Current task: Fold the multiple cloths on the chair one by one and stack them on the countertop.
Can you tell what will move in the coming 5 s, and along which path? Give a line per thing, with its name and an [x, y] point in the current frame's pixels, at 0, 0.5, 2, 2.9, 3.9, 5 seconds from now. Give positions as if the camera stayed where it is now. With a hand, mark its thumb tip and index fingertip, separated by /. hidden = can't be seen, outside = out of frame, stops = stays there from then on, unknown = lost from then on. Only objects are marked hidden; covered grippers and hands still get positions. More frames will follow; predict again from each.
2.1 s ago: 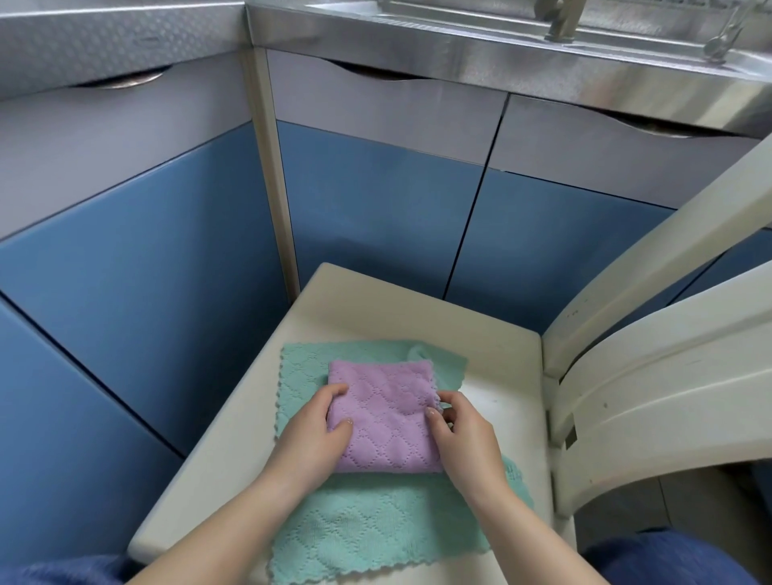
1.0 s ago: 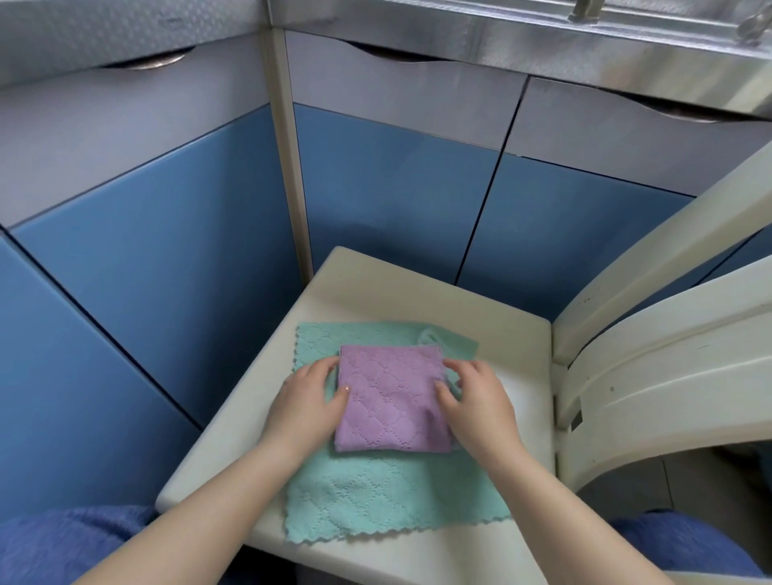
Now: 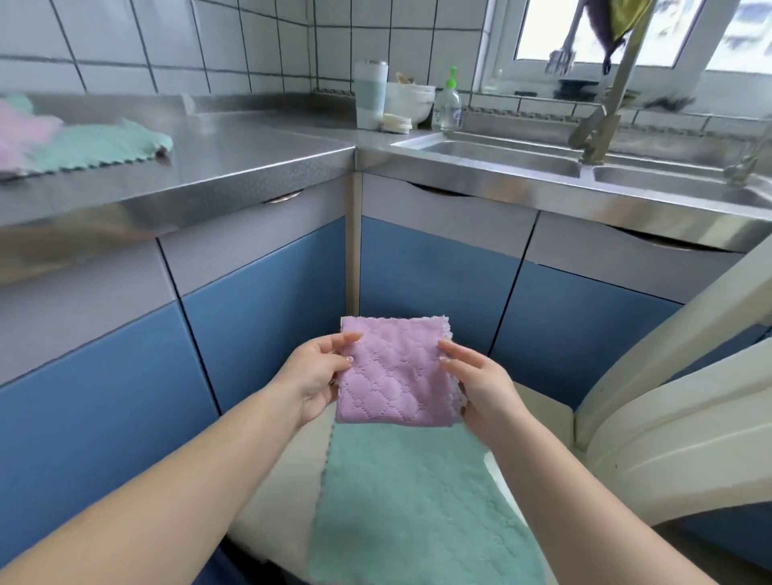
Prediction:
purple quilted cloth: [396, 370] [124, 181] hidden hidden hidden hidden
green and pink cloth: [416, 489] hidden hidden hidden [410, 474] [422, 274]
left hand: [350, 364]/[365, 340] [57, 187]/[63, 136] outside outside outside/[372, 581] [329, 189]/[351, 189]
right hand: [437, 364]/[430, 346] [227, 173]/[210, 144] outside outside [465, 583]/[449, 542] [557, 216]/[539, 209]

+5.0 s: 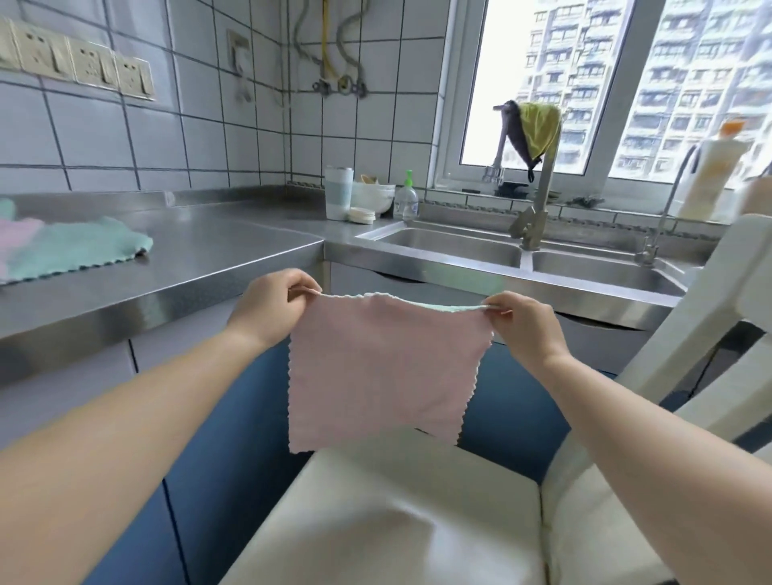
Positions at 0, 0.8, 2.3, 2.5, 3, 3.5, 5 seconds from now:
green and pink cloth: [384, 368] outside [373, 581] [374, 581] [374, 581] outside outside
left hand: [300, 295]/[320, 294] [271, 584]/outside [300, 506]/[283, 487] [361, 541]/[360, 502] [345, 581]/[326, 558] outside outside/[323, 532]
right hand: [496, 313]/[482, 306] outside [465, 537]/[469, 525] [395, 572]/[389, 547] [403, 583]/[418, 532] outside/[383, 582] outside

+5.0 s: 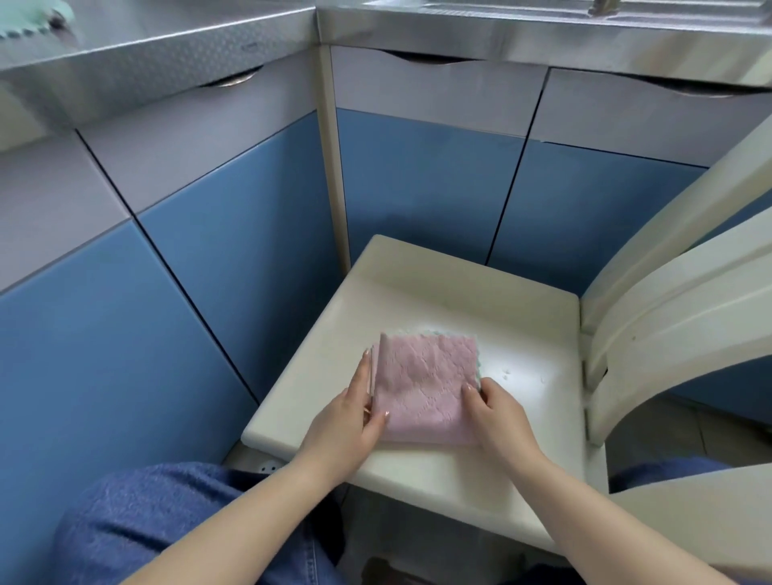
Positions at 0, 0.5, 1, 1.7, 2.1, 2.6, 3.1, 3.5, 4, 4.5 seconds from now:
green and pink cloth: [425, 388] [422, 388] [420, 388] [420, 388] [410, 383] [387, 303] [249, 101] hidden hidden hidden
left hand: [387, 406]/[364, 342] [381, 399]/[390, 374] [411, 376]/[417, 347] [401, 378]/[381, 337] [371, 368]/[375, 383] [355, 285]/[356, 288] [175, 89]/[180, 89] unknown
right hand: [465, 384]/[481, 407] [461, 377]/[472, 398] [421, 366]/[423, 334] [435, 384]/[452, 347] [451, 371]/[470, 371] [422, 283]/[420, 284] [298, 40]/[283, 52] outside outside outside

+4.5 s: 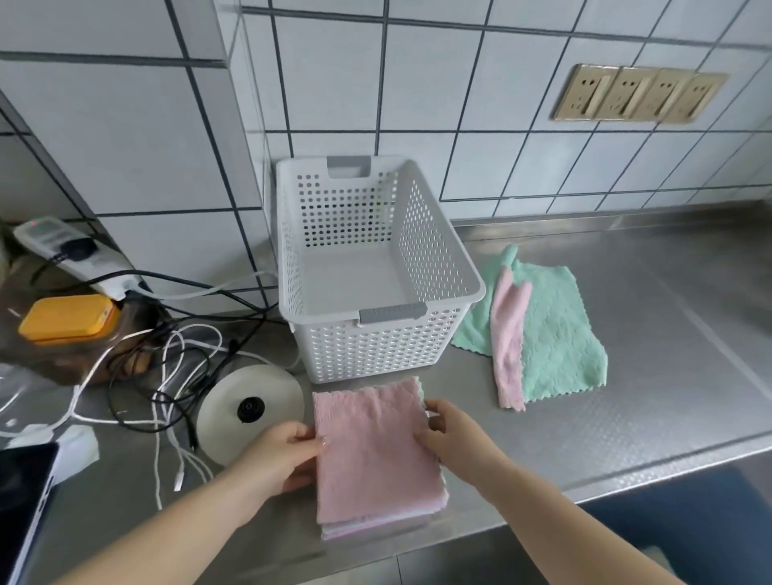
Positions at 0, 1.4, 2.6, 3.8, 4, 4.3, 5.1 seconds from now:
green and pink cloth: [545, 334] [545, 334] [542, 343] [707, 384] [657, 370] [710, 327] [597, 413]
left hand: [331, 442]/[326, 445] [485, 416]/[485, 401] [524, 387]/[515, 361] [693, 327]/[683, 316] [642, 300]/[629, 298] [690, 308]/[722, 315] [544, 404]/[552, 408]
right hand: [417, 430]/[416, 403] [509, 425]/[499, 409] [520, 319]/[507, 311] outside outside/[771, 267] outside [676, 378]/[667, 386]

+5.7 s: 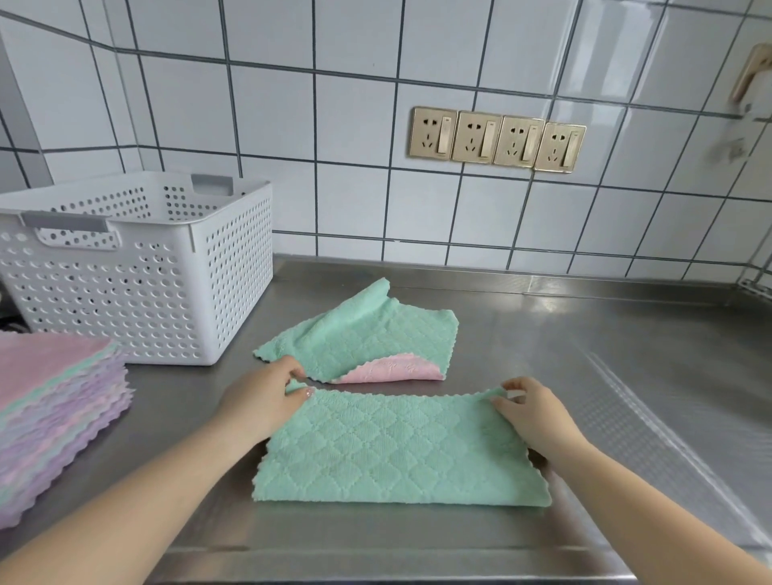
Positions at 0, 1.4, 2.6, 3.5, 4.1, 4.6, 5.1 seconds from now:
green and pink cloth: [401, 446] [401, 475] [367, 446] [369, 468] [369, 468] [369, 454] [217, 360]
left hand: [311, 385]/[302, 377] outside/[388, 534] [325, 467]/[301, 394] [354, 438]/[348, 383] [340, 455]/[333, 404] [318, 454]/[326, 418] [133, 351]/[146, 305]
right hand: [492, 392]/[499, 388] [448, 438]/[410, 435] [416, 444]/[424, 427] [392, 419]/[391, 375] [370, 442]/[385, 397] [408, 462]/[395, 398] [237, 372]/[246, 321]

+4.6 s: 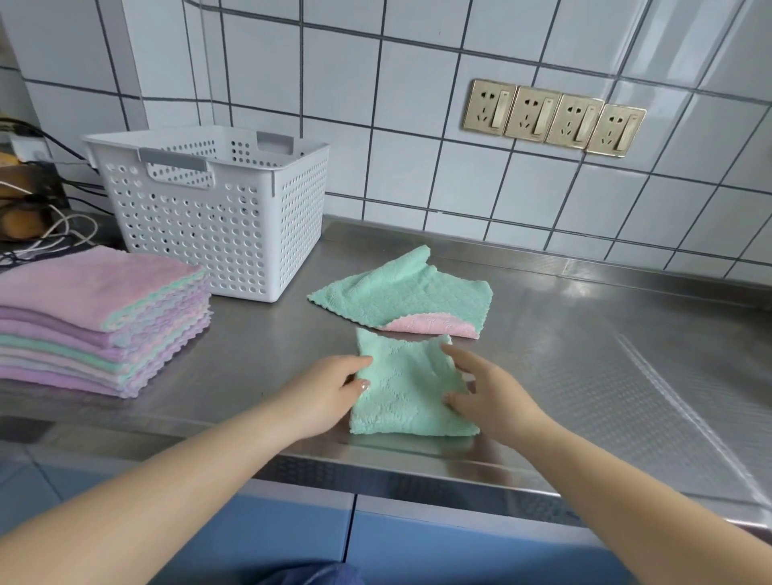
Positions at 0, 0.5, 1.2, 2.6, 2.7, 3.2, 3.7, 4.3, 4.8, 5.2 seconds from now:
green and pink cloth: [410, 386] [281, 289] [109, 260] [121, 272] stops
green and pink cloth: [410, 298] [410, 298] [410, 298] [410, 298] [410, 298] [410, 298] [411, 284] [449, 294] [446, 256] [451, 190]
left hand: [369, 377]/[374, 353] [230, 271]/[238, 235] [43, 240]/[61, 217] [175, 253]/[192, 238] [208, 259]/[221, 246] [355, 316]/[366, 295] [358, 311]/[355, 309] [358, 223]/[363, 224] [351, 148]/[350, 152] [332, 104]/[336, 102]
right hand: [445, 395]/[437, 343] [313, 297]/[320, 258] [118, 264]/[133, 243] [160, 265]/[171, 255] [216, 271]/[214, 259] [443, 313]/[424, 302] [411, 301]/[410, 303] [530, 276]/[534, 280] [581, 187]/[574, 200] [606, 141]/[603, 155]

